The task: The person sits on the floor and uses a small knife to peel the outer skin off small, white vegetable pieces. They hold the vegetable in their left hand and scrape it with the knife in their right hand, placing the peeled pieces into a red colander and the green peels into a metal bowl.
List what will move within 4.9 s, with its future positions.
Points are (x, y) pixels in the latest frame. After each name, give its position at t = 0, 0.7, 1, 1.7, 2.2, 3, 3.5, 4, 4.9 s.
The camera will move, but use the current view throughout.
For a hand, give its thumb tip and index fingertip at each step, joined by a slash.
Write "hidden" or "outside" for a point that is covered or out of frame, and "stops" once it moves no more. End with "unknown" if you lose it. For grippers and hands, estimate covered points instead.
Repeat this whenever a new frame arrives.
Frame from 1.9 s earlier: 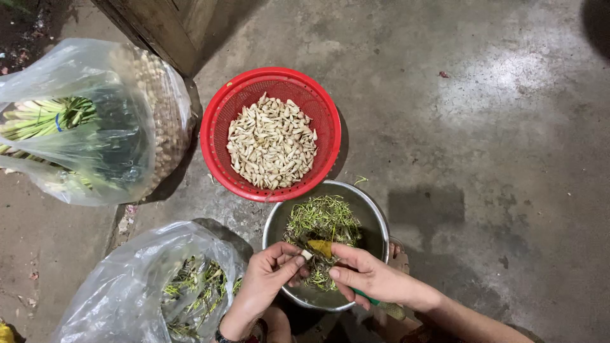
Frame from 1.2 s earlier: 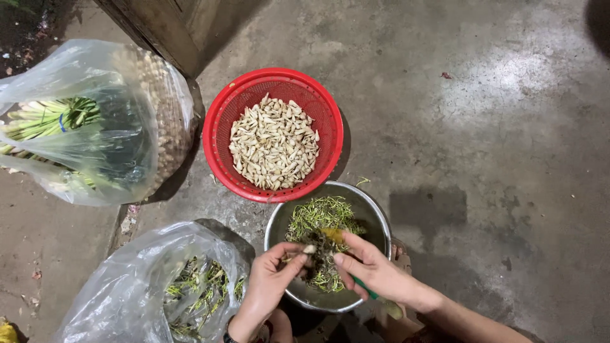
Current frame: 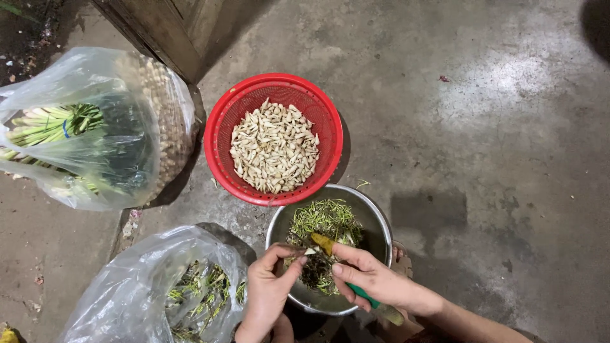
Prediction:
small knife with green handle: (349, 283) (341, 279) (351, 279) (342, 278) (342, 278) (346, 282) (341, 277) (337, 267) (327, 270)
small white vegetable bulb: (310, 252) (310, 248) (310, 252) (310, 247) (311, 245) (312, 243) (308, 237) (298, 232) (298, 236)
left hand: (303, 264)/(302, 259) (299, 257)/(296, 252) (301, 262)/(297, 258) (298, 258)/(295, 245) (299, 257)/(297, 246) (301, 261)/(297, 251) (293, 250)/(290, 237) (287, 243)/(284, 233) (286, 247)/(284, 238)
right hand: (334, 267)/(333, 274) (331, 272)/(314, 252) (338, 262)/(338, 274) (331, 277)/(317, 244) (331, 275)/(317, 244) (333, 269)/(318, 257) (328, 263)/(311, 237) (322, 248)/(303, 228) (316, 261)/(303, 230)

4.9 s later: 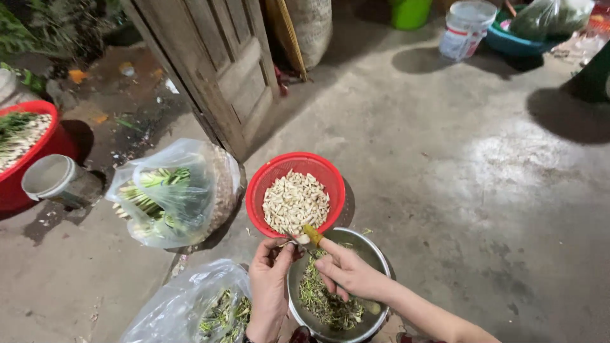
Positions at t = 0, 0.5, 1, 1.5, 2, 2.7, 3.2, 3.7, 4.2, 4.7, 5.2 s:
small knife with green handle: (330, 272) (331, 272) (342, 277) (340, 282) (339, 283) (340, 282) (344, 279) (339, 284) (344, 279) (341, 279) (338, 281)
small white vegetable bulb: (301, 239) (299, 239) (301, 241) (300, 243) (301, 246) (304, 249) stops
left hand: (290, 250)/(287, 241) (291, 249)/(287, 237) (285, 242)/(290, 232) (294, 249)/(296, 240) (295, 253)/(301, 244) (300, 256)/(299, 244) (299, 257)/(301, 245) (299, 256)/(299, 244) (296, 250)/(300, 241) (297, 255)/(300, 247) (297, 255)/(297, 249)
right hand: (318, 263)/(306, 233) (321, 263)/(307, 238) (328, 259)/(317, 236) (325, 267)/(314, 261) (328, 270)/(312, 256) (329, 266)/(315, 255) (335, 260)/(319, 247) (327, 272)/(314, 268) (333, 261)/(321, 253) (331, 263)/(328, 271) (327, 270)/(312, 260)

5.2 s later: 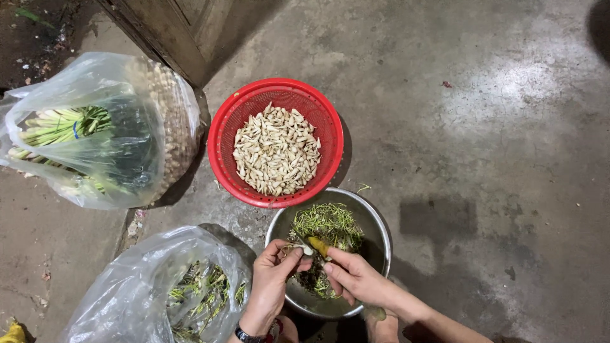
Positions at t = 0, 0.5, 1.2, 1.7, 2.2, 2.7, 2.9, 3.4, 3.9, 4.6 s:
small knife with green handle: (338, 278) (336, 278) (346, 277) (343, 280) (350, 272) (345, 275) (342, 281) (331, 291) (333, 293) (335, 295)
small white vegetable bulb: hidden hidden hidden hidden hidden hidden (194, 270) (290, 269) (293, 272) (292, 265)
left hand: (297, 253)/(297, 246) (296, 254)/(296, 245) (293, 248)/(294, 241) (305, 261)/(306, 258) (196, 271)/(197, 283) (183, 271)/(180, 271) (188, 271)/(191, 260) (284, 273)/(288, 259) (290, 280)/(287, 270) (285, 272)/(294, 261)
right hand: (327, 267)/(313, 258) (324, 273)/(312, 262) (332, 257)/(321, 239) (324, 267)/(313, 248) (337, 252)/(336, 260) (330, 258)/(326, 260) (325, 265)/(311, 248) (316, 282)/(298, 273) (319, 287)/(304, 277) (320, 292)/(306, 257)

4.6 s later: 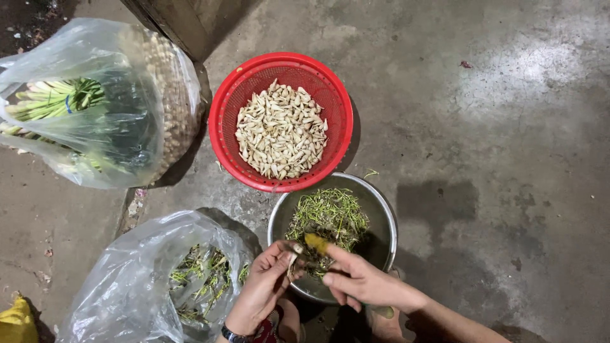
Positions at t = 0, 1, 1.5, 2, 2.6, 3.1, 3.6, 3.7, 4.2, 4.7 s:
small knife with green handle: (340, 282) (339, 282) (338, 281) (346, 271) (344, 283) (339, 277) (343, 272) (348, 272) (335, 276) (335, 276)
small white vegetable bulb: (296, 250) (296, 260) (295, 261) (302, 254) (290, 241) (299, 251) (311, 258) (314, 258) (299, 245) (299, 253)
left hand: (290, 256)/(299, 245) (295, 261)/(303, 262) (297, 265)/(305, 271) (299, 261)/(302, 239) (291, 250)/(290, 232) (303, 259)/(297, 256) (312, 264)/(315, 261) (315, 267)/(319, 252) (290, 252)/(289, 237) (293, 255)/(291, 241)
right hand: (325, 279)/(311, 242) (325, 280)/(316, 264) (326, 281)/(315, 264) (333, 265)/(318, 236) (330, 272)/(322, 243) (325, 271)/(316, 243) (326, 259)/(315, 238) (332, 250)/(323, 230) (323, 275)/(311, 249) (322, 275)/(309, 249)

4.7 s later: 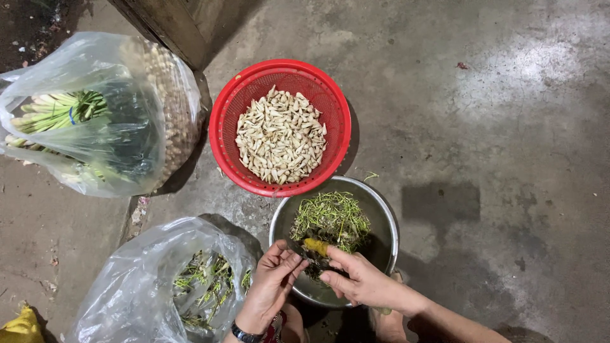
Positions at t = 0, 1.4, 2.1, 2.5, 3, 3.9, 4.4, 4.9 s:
small knife with green handle: (335, 276) (351, 265) (343, 265) (346, 280) (339, 284) stops
small white vegetable bulb: hidden hidden hidden (225, 250) (296, 257) (298, 258) (307, 262) (303, 260)
left hand: (294, 257)/(291, 243) (214, 277)/(218, 267) (230, 268)/(227, 258) (227, 261)/(223, 248) (291, 270)/(293, 260) (294, 270)/(297, 262) (304, 274)/(310, 265) (297, 274)/(298, 262)
right hand: (322, 276)/(309, 250) (336, 261)/(326, 235) (328, 264)/(316, 241) (325, 266)/(311, 245) (322, 269)/(317, 274) (323, 273)/(307, 261) (324, 268)/(310, 248) (324, 275)/(322, 279)

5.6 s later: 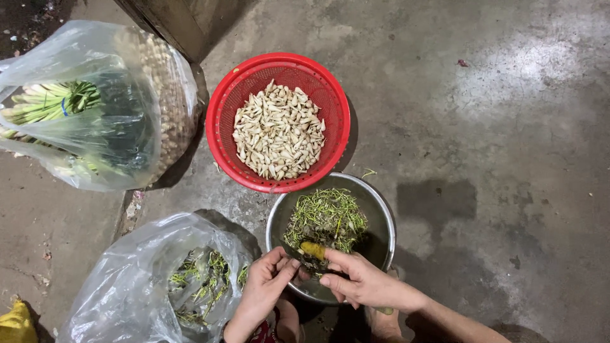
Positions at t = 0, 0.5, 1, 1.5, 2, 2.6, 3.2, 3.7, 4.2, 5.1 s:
small knife with green handle: (335, 280) (336, 280) (344, 278) (334, 281) (334, 280) (336, 280) (336, 280) (337, 282) (336, 281) (352, 274)
left hand: (295, 265)/(300, 263) (295, 267)/(300, 265) (303, 272)/(307, 262) (292, 269)/(302, 251) (295, 266)/(294, 260) (298, 266)/(296, 252) (298, 264)/(295, 255) (295, 264)/(292, 251) (296, 262)/(292, 250) (319, 270)/(322, 262)
right hand: (325, 280)/(306, 254) (324, 281)/(308, 257) (326, 268)/(313, 247) (318, 281)/(307, 251) (321, 279)/(309, 251) (322, 276)/(309, 244) (325, 277)/(314, 263) (325, 276)/(311, 256) (325, 273)/(312, 264) (334, 253)/(326, 241)

